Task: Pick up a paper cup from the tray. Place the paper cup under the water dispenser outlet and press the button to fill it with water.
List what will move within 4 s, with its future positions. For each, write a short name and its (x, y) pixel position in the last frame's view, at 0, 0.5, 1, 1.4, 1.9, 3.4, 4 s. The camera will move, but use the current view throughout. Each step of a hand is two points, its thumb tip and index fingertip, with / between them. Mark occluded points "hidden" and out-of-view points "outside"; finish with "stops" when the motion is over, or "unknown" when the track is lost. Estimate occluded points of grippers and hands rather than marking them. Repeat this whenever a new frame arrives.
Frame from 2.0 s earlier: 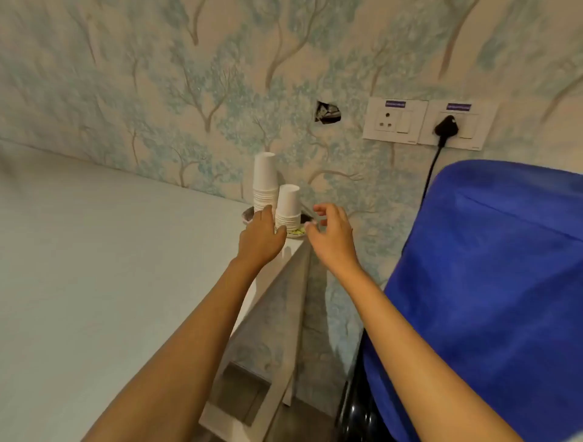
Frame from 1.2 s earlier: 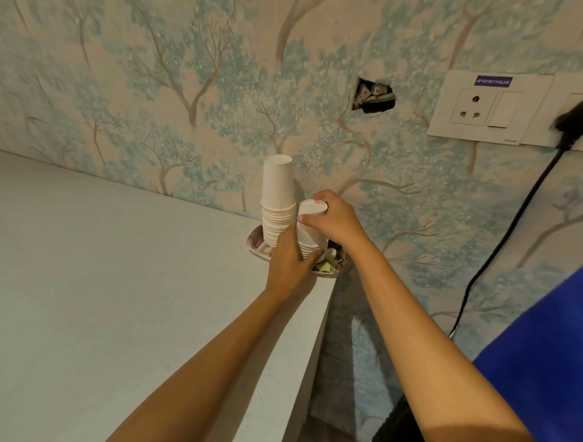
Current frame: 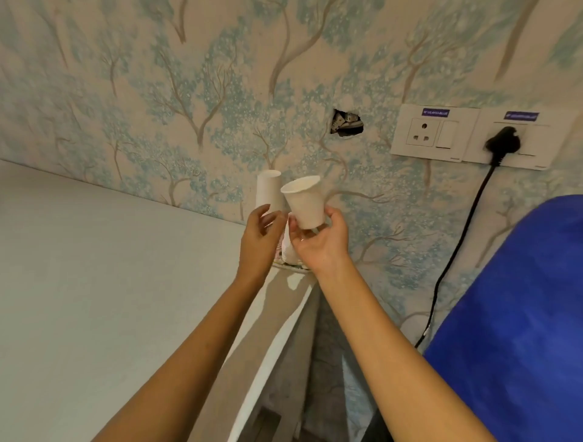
white paper cup: (305, 201) (303, 275) outside outside outside outside outside
left hand: (285, 214)/(270, 206) (330, 301)/(307, 264) outside outside outside outside outside
right hand: (319, 204)/(303, 206) (328, 284)/(314, 274) outside/(418, 432) outside outside outside outside

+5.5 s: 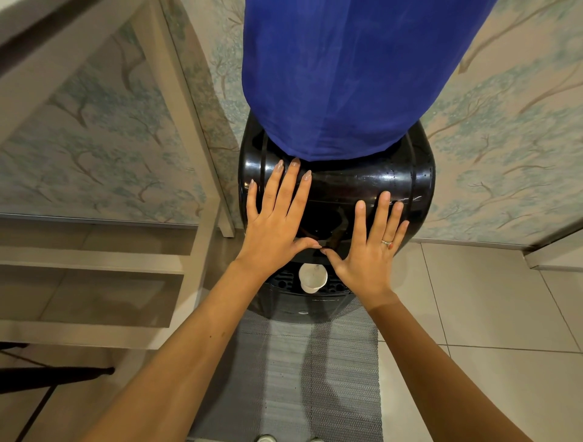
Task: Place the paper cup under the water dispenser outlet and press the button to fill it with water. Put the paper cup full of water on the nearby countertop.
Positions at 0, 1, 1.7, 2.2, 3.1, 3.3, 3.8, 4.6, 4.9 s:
white paper cup: (312, 278) (312, 278) (312, 278) (312, 278) (313, 301) (311, 288) hidden hidden outside
left hand: (319, 243)/(301, 173) (319, 243)/(302, 173) (310, 255)/(303, 210) (306, 294)/(294, 267) (308, 314)/(304, 283) (304, 307)/(297, 268) unknown
right hand: (325, 244)/(366, 197) (325, 245)/(366, 197) (328, 258)/(360, 215) (312, 298)/(329, 271) (310, 322)/(317, 284) (312, 316)/(317, 264) unknown

